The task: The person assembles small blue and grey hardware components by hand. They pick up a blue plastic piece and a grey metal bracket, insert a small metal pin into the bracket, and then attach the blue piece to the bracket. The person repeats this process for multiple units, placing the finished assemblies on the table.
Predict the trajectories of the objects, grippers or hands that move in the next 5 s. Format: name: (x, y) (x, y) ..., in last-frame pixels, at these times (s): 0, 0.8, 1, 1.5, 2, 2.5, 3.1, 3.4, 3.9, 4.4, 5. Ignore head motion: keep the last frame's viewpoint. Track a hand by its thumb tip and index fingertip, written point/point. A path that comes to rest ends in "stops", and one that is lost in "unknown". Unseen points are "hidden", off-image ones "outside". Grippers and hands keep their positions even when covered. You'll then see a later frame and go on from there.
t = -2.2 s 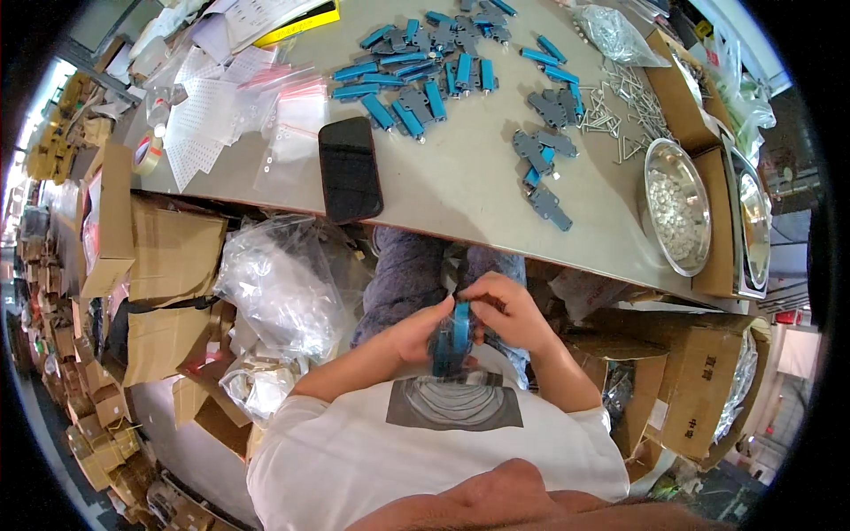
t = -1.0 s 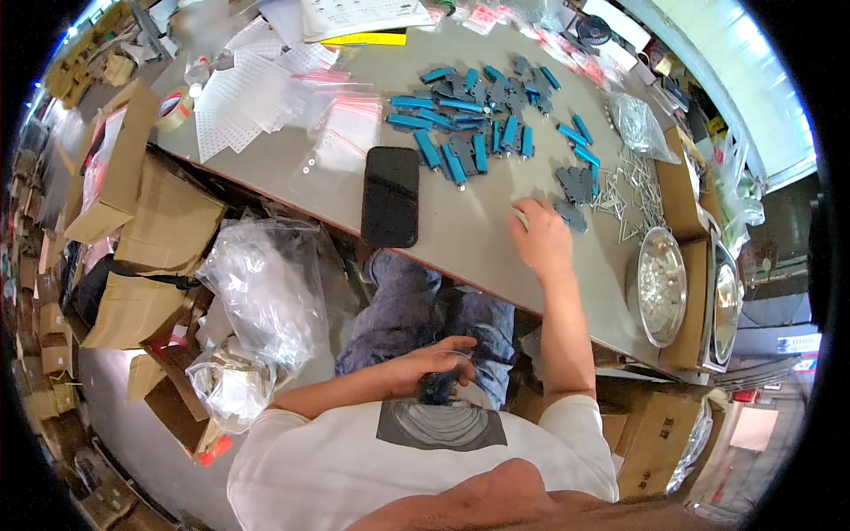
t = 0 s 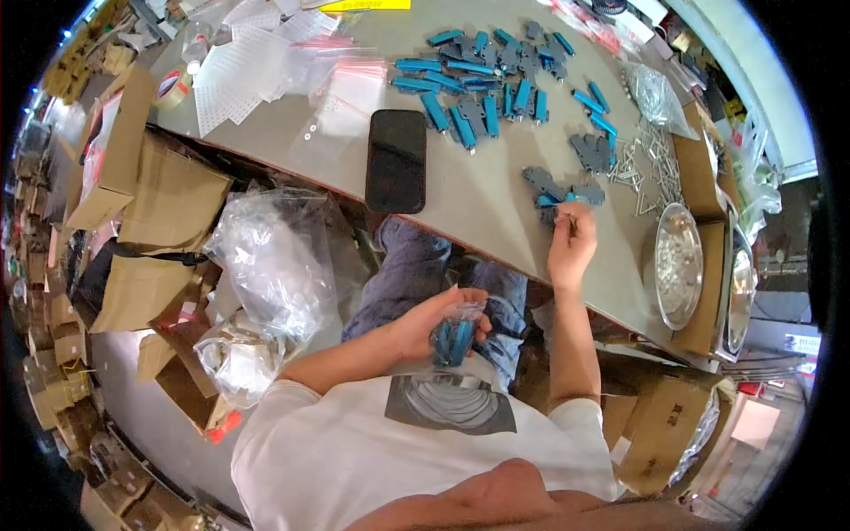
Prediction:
clear zip bag with blue latches: (453, 336) (459, 356) (458, 361) (454, 355) (455, 357) (455, 343) (464, 344) (464, 356) stops
small silver screws: hidden hidden hidden hidden hidden (616, 175) (505, 291) (496, 302) (481, 318) (480, 315) (471, 338)
left hand: (455, 286)/(485, 298) (467, 311)/(499, 322) (469, 309)/(496, 320) (463, 293)/(491, 314) (471, 326)/(495, 321) (459, 307)/(492, 303) (476, 294)/(501, 309) (486, 310)/(505, 331) (479, 310)/(497, 331) (477, 307)/(497, 331) (473, 316)/(496, 322)
right hand: (562, 217)/(561, 209) (489, 333)/(480, 320) (487, 348)/(477, 332) (478, 347)/(475, 329) (607, 231)/(612, 217) (621, 189)/(620, 182) (521, 291)/(515, 282) (492, 329)/(487, 322) (487, 315)/(478, 308) (490, 303)/(500, 304) (485, 321)/(494, 321)

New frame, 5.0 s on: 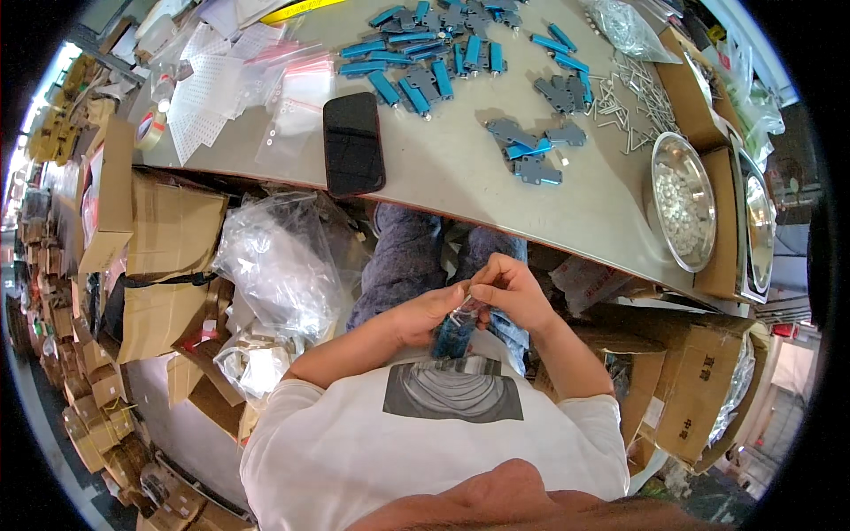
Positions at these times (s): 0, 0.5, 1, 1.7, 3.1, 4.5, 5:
clear zip bag with blue latches: (454, 332) (453, 321) (471, 301) (466, 312) hidden hidden hidden
small clear zip bag: (280, 119) (280, 119) (280, 119) (280, 119) (285, 180) (455, 280) (453, 298)
left hand: (457, 286)/(492, 289) (459, 292)/(482, 286) (462, 294)/(466, 286) (462, 296)/(462, 293) (304, 193)/(303, 182) (453, 286)/(452, 274) (456, 308)/(467, 269)
right hand: (473, 290)/(484, 288) (470, 310)/(472, 301) (479, 299)/(489, 290) (479, 306)/(485, 299) (478, 296)/(481, 280) (464, 311)/(463, 285) (455, 329)/(447, 304)

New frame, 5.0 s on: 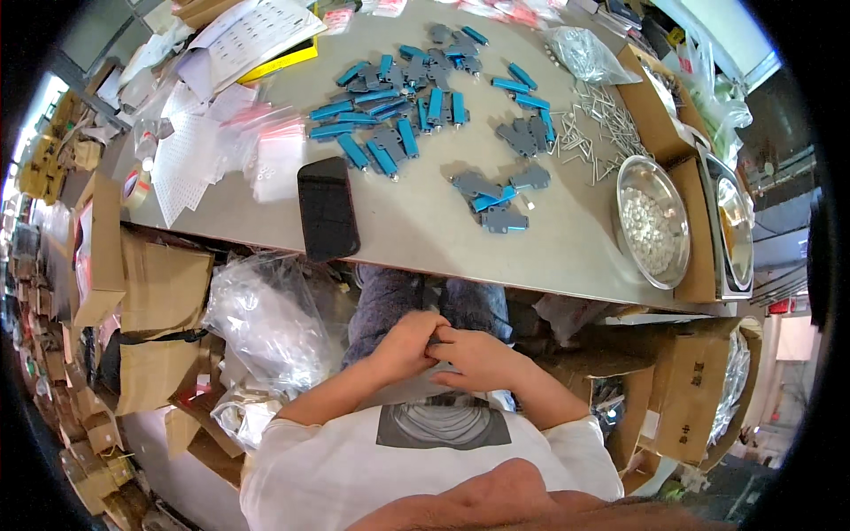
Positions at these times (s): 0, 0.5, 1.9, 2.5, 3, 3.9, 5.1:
small clear zip bag: (433, 348) (430, 347) (444, 355) (444, 360) (429, 350) (439, 374) (443, 347)
pair of grey and blue latches: (489, 202) (474, 192) (467, 294) (451, 365) (434, 356) (441, 388) (445, 359)
blue and grey push latch: (493, 198) (493, 198) (493, 198) (491, 189) (447, 230) (444, 362) hidden
left hand: (439, 355)/(446, 318) (448, 371)/(448, 326) (460, 324)/(478, 311) (454, 311)/(476, 312) (423, 289)/(457, 302) (435, 314)/(473, 338) (443, 342)/(459, 316)
right hand: (438, 376)/(429, 353) (472, 192)/(467, 168) (462, 305)/(457, 277) (510, 211)/(500, 192) (482, 235)/(464, 217) (446, 340)/(448, 331) (586, 183)/(587, 184)

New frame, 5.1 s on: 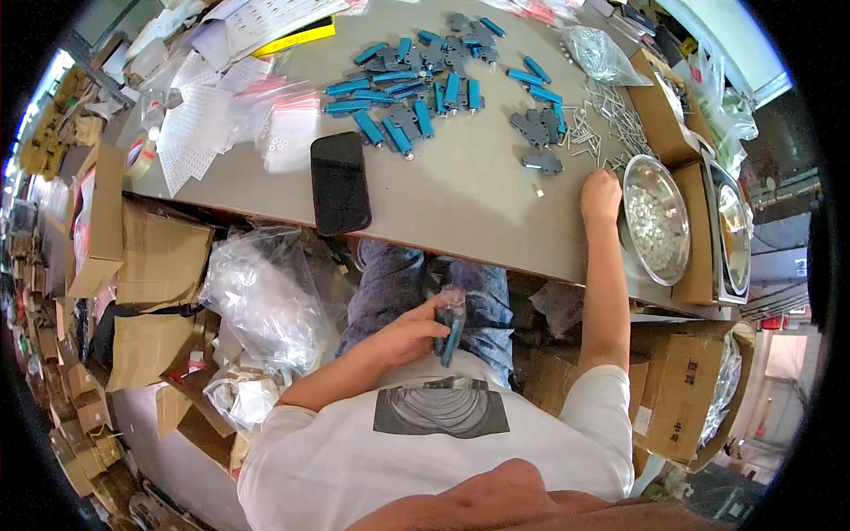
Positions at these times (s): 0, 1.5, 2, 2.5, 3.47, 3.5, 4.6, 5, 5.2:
small clear zip bag: (449, 325) (445, 301) (446, 302) (432, 305) (438, 297) (438, 296) (430, 300) (443, 306) (444, 311)
small silver screws: (604, 166) (463, 261) (462, 298) hidden hidden hidden hidden hidden hidden
left hand: (448, 321)/(463, 298) (459, 323)/(460, 288) (456, 322)/(454, 285) (450, 316)/(450, 283) (449, 314)/(451, 278) (450, 315)/(450, 279) (447, 320)/(444, 280) (459, 325)/(459, 283) (460, 332)/(465, 294)
right hand: (591, 178)/(592, 180) (463, 268)/(457, 255) (465, 277)/(468, 274) (458, 276)/(456, 269) (462, 133)/(466, 123) (459, 128)/(463, 118) (460, 244)/(457, 234) (457, 301)/(451, 294) (452, 303)/(443, 295)

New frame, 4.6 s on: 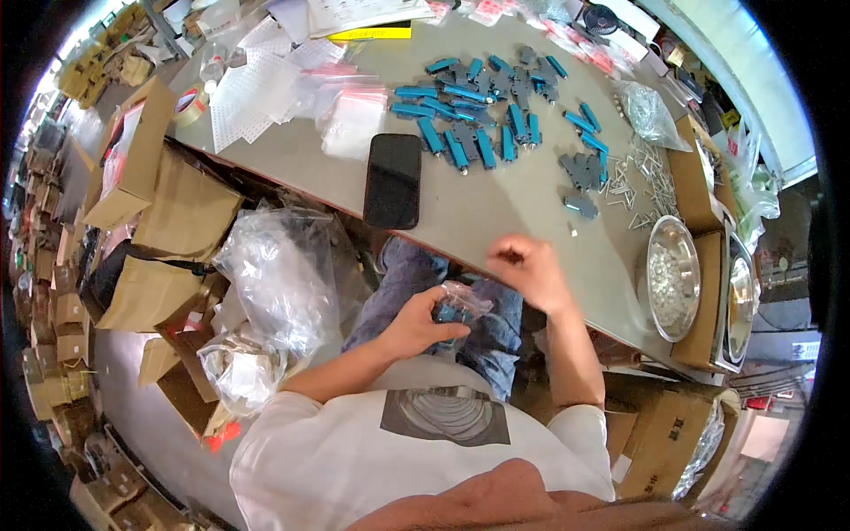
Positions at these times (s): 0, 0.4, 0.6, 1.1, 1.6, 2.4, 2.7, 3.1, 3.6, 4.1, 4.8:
small clear zip bag: (456, 311) (468, 319) (468, 323) (473, 318) (465, 313) (478, 321) (477, 324) (483, 339) (491, 357) (559, 399) hidden
left hand: (468, 333)/(472, 295) (478, 340)/(485, 300) (478, 346)/(489, 311) (478, 344)/(487, 298) (474, 336)/(480, 292) (474, 312)/(477, 306) (472, 315)/(473, 310) (479, 328)/(482, 324) (493, 347)/(494, 346) (498, 361)/(501, 352) (355, 359)/(344, 355)
right hand: (496, 263)/(494, 254) (483, 316)/(481, 308) (479, 317)/(474, 307) (481, 329)/(482, 304) (481, 318)/(485, 308) (484, 321)/(491, 311) (482, 324)/(489, 316) (490, 338)/(499, 331) (500, 362)/(510, 359) (566, 414)/(575, 412) (520, 328)/(528, 319)

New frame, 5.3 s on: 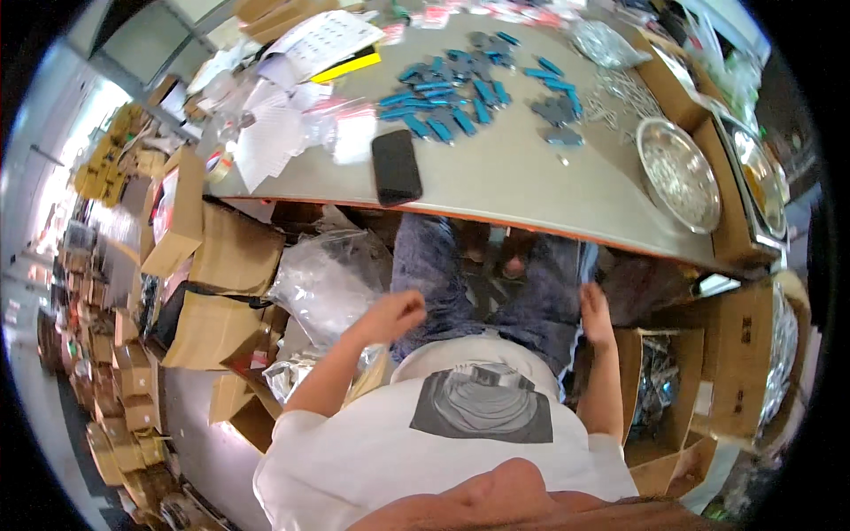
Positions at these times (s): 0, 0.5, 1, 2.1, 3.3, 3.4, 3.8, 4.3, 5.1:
small clear zip bag: hidden (334, 143) (333, 182) (486, 285) (490, 273) (491, 270) (487, 287) (477, 296) (477, 286)
blue and grey push latch: (563, 137) (563, 137) (563, 137) (563, 137) (523, 154) (506, 168) (488, 280) (473, 298) (474, 287)
pair of grey and blue latches: (551, 112) (551, 112) (551, 112) (551, 112) (551, 112) (551, 112) (551, 112) (551, 112) (524, 164)
left hand: (419, 311)/(417, 311) (357, 156)/(345, 144) (359, 207)/(353, 194) (490, 293)/(489, 279) (509, 280)/(508, 246) (505, 274)/(509, 245) (506, 268)/(519, 255) (491, 262)/(509, 256) (482, 248)/(497, 247)
right hand: (580, 298)/(580, 301) (571, 335)/(572, 334) (570, 326)/(575, 326) (496, 302)/(487, 282) (541, 163)/(533, 148) (525, 179)/(517, 160) (499, 250)/(495, 243) (496, 257)/(498, 256) (540, 169)/(537, 157)

